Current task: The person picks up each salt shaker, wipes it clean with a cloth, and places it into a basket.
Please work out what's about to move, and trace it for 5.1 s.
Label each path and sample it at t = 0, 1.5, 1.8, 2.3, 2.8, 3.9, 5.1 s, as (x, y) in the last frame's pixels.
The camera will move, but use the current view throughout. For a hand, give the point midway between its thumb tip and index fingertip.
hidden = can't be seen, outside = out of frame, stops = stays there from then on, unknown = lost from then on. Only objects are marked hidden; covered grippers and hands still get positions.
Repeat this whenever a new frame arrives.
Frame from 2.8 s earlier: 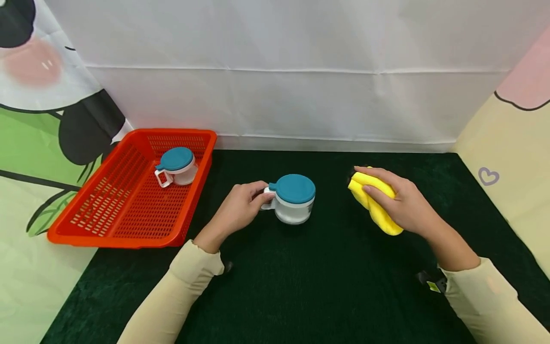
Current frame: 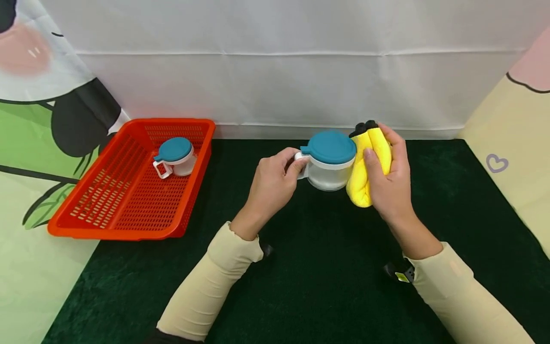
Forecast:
salt shaker with teal lid: (330, 160) (330, 157) (332, 160) (330, 161) (323, 153) (325, 152) (320, 140)
yellow cloth with black trim: (367, 163) (361, 174) (354, 186) (364, 163) (348, 170) (362, 147) (343, 167)
left hand: (298, 161) (298, 155) (300, 158) (300, 157) (297, 151) (299, 153) (294, 150)
right hand: (362, 141) (356, 156) (352, 157) (353, 148) (329, 172) (335, 149) (323, 167)

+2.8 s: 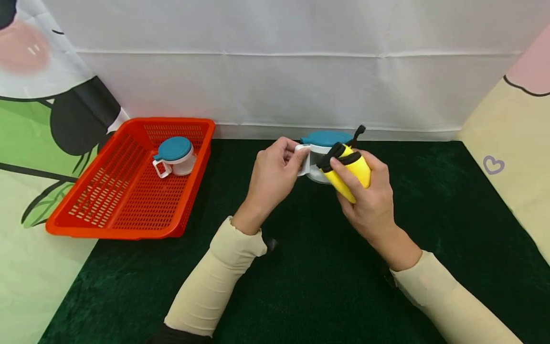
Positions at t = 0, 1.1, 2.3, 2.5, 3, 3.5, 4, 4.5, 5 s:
salt shaker with teal lid: (323, 153) (324, 152) (320, 141) (323, 145) (321, 140) (321, 143) (324, 148) (326, 143) (328, 148)
yellow cloth with black trim: (348, 170) (362, 148) (343, 167) (364, 152) (340, 170) (348, 164) (364, 157) (345, 168) (363, 163)
right hand: (329, 172) (335, 149) (323, 167) (340, 149) (322, 168) (325, 164) (348, 146) (326, 167) (358, 140)

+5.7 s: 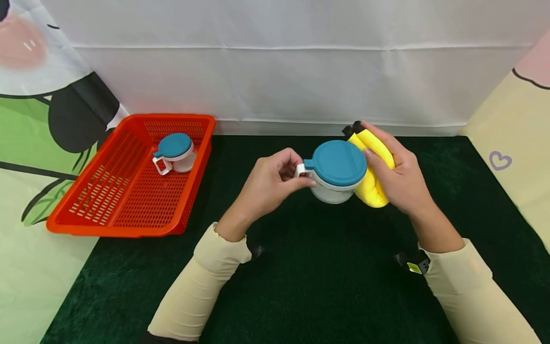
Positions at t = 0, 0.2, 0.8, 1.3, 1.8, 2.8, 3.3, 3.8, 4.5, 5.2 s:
salt shaker with teal lid: (337, 171) (338, 180) (342, 190) (345, 191) (356, 203) (358, 211) (358, 211) (361, 219) (355, 216) (353, 217)
yellow cloth with black trim: (373, 164) (374, 176) (385, 174) (381, 198) (388, 178) (379, 184) (383, 182) (388, 183) (388, 181) (384, 185)
left hand: (300, 176) (300, 183) (305, 190) (306, 190) (314, 198) (317, 202) stops
right hand: (355, 140) (351, 149) (359, 148) (346, 165) (351, 161) (340, 178) (344, 172) (351, 174) (349, 172) (346, 178)

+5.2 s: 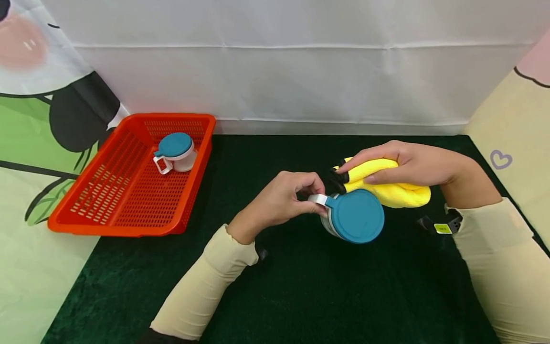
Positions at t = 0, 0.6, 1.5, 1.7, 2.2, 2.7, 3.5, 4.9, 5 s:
salt shaker with teal lid: (353, 216) (353, 214) (340, 158) (341, 155) (346, 167) (331, 181) (329, 164) (344, 171) (348, 175)
yellow cloth with black trim: (384, 183) (381, 185) (372, 180) (366, 188) (382, 159) (351, 163) (340, 168) (373, 148) (370, 144)
left hand: (317, 205) (315, 204) (303, 163) (303, 162) (309, 170) (311, 170) (305, 164) (312, 172) (316, 175)
right hand: (346, 176) (346, 175) (370, 150) (366, 154) (364, 134) (333, 169) (323, 177) (352, 145) (347, 145)

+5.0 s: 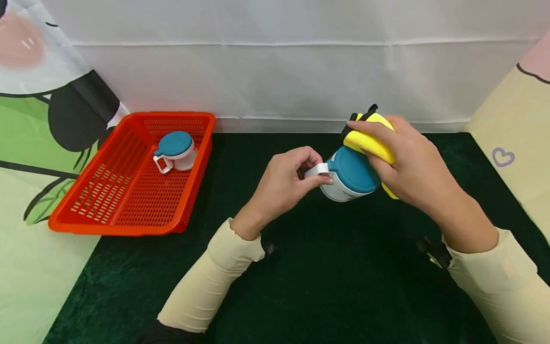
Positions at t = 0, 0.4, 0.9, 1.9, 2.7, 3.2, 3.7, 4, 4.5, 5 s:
salt shaker with teal lid: (350, 174) (331, 181) (344, 168) (347, 170) (344, 164) (345, 160) (310, 132) (250, 115) (181, 121) (165, 157)
yellow cloth with black trim: (371, 142) (346, 165) (370, 142) (369, 145) (381, 164) (366, 196) (371, 190) (383, 190) (392, 194) (398, 197)
left hand: (317, 174) (312, 168) (313, 169) (315, 171) (309, 166) (307, 162) (269, 137) (215, 122) (151, 128) (136, 159)
right hand: (349, 143) (330, 170) (351, 140) (348, 142) (365, 137) (350, 165) (361, 164) (372, 165) (380, 168) (386, 172)

